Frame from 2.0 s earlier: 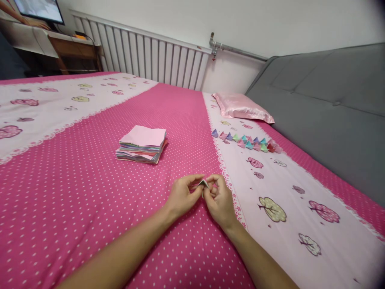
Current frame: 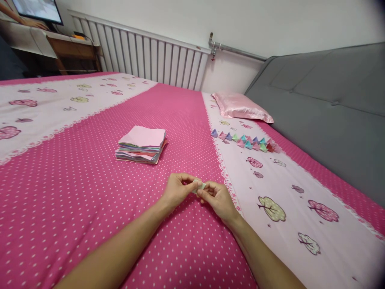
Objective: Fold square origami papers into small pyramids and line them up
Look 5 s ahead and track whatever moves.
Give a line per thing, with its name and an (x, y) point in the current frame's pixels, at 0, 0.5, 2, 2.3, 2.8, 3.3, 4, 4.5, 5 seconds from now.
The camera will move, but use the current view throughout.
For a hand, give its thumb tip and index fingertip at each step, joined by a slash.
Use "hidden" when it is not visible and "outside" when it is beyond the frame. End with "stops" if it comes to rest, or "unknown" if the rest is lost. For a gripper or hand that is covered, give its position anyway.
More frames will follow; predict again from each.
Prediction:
left hand: (203, 183)/(201, 185) (202, 181)/(201, 184) (207, 192)/(200, 197) (205, 194)/(199, 199) (203, 190)/(201, 188) (195, 188)/(198, 182) (197, 185)/(199, 177) (196, 185)/(198, 185) (197, 188)/(199, 189)
right hand: (198, 191)/(199, 194) (199, 189)/(199, 192) (204, 184)/(201, 183) (203, 185)/(201, 188) (204, 183)/(203, 179) (201, 185)/(200, 183) (205, 183)/(202, 182) (203, 186)/(201, 185) (204, 187)/(203, 189)

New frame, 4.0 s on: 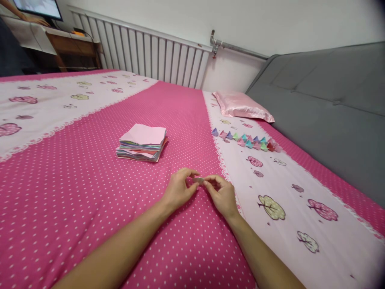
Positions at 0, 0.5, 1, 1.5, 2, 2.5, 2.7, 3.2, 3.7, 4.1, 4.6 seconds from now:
light green origami paper: (199, 181) (199, 184) (200, 188) (199, 188) (198, 191) (198, 191) (198, 192) (196, 192) (198, 191) (197, 190) (199, 193)
left hand: (198, 183)/(200, 176) (197, 183)/(199, 183) (198, 186)/(200, 187) (196, 185)/(199, 186) (189, 184)/(192, 186) (189, 184)/(190, 187) (190, 186)/(191, 188) (190, 185)/(191, 188) (194, 192)/(193, 194) stops
right hand: (205, 181)/(203, 180) (204, 184)/(202, 183) (204, 185)/(203, 187) (204, 186)/(202, 187) (207, 187)/(205, 189) (209, 190)/(208, 193) (208, 192)/(206, 193) (204, 193)/(201, 194) (203, 199)/(195, 196) (202, 196)/(196, 196) (204, 193)/(203, 195)

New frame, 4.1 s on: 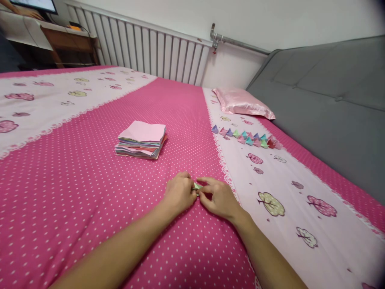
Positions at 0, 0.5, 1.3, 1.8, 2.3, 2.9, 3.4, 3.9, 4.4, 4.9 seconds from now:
light green origami paper: (197, 187) (199, 190) (197, 190) (196, 190) (196, 191) (196, 191) (198, 189) (196, 188) (220, 153) (232, 139)
left hand: (193, 190)/(193, 192) (194, 189)/(193, 192) (192, 186)/(190, 190) (192, 185)/(192, 190) (191, 186)/(190, 190) (191, 187)/(190, 190) (192, 188)/(192, 189) (180, 167)/(181, 166) (179, 169)/(180, 169) (180, 171)/(181, 171)
right hand: (201, 193)/(195, 193) (204, 190)/(202, 192) (201, 188)/(198, 191) (199, 188)/(196, 189) (196, 188)/(194, 189) (199, 189)/(201, 194) (199, 192)/(200, 191) (205, 191)/(202, 189) (228, 160)/(224, 158) (238, 142)/(236, 140)

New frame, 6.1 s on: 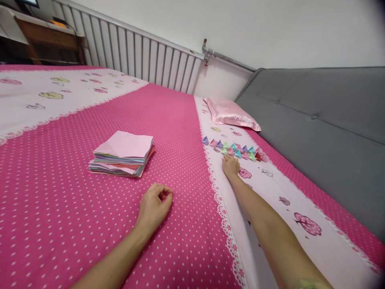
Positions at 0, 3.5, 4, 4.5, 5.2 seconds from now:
right hand: (225, 158)/(223, 156) (265, 265)/(267, 245) (265, 265)/(268, 246) (264, 253)/(266, 240) (186, 175)/(189, 166)

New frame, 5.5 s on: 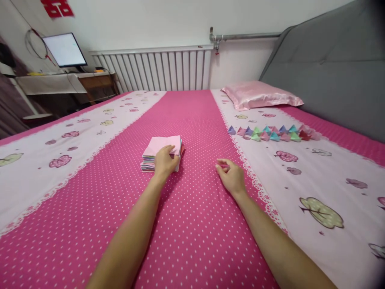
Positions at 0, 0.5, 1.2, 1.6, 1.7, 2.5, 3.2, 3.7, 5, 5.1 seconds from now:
pink square paper sheet: (162, 145) (186, 148) (217, 178) stops
left hand: (176, 155)/(175, 147) (202, 157)/(203, 148) (232, 197)/(235, 188) (243, 192)/(239, 193) (227, 180)/(226, 179) (216, 186)/(216, 170) (207, 177)/(196, 166) (222, 179)/(216, 162) (204, 175)/(201, 164) (197, 176)/(200, 166)
right hand: (218, 165)/(217, 161) (232, 157)/(232, 154) (234, 160)/(233, 156) (235, 169)/(239, 157) (233, 170)/(236, 156) (204, 177)/(203, 165) (222, 177)/(226, 165) (232, 172)/(234, 152) (239, 173)/(236, 161) (243, 179)/(236, 164)

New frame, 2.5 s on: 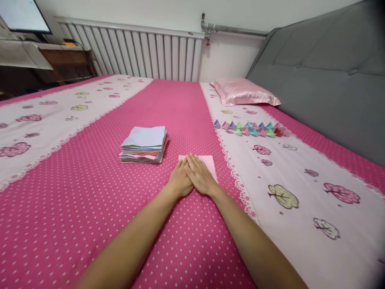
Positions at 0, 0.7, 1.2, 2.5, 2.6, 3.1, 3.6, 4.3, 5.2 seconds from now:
pink square paper sheet: (197, 171) (197, 171) (197, 171) (197, 171) (199, 171) (201, 170) (203, 161) (206, 160) (207, 161)
left hand: (197, 178)/(199, 162) (189, 169)/(179, 158) (203, 170)/(198, 154) (186, 167)/(184, 156) (180, 168)/(183, 158) (193, 177)/(192, 165) (189, 169)/(188, 162) (198, 173)/(197, 168) (198, 170)/(192, 155)
right hand: (185, 169)/(186, 157) (203, 169)/(209, 157) (212, 163)/(215, 145) (219, 165)/(218, 154) (222, 171)/(217, 156) (217, 174)/(211, 167) (217, 171)/(215, 164) (212, 175)/(211, 171) (222, 166)/(233, 154)

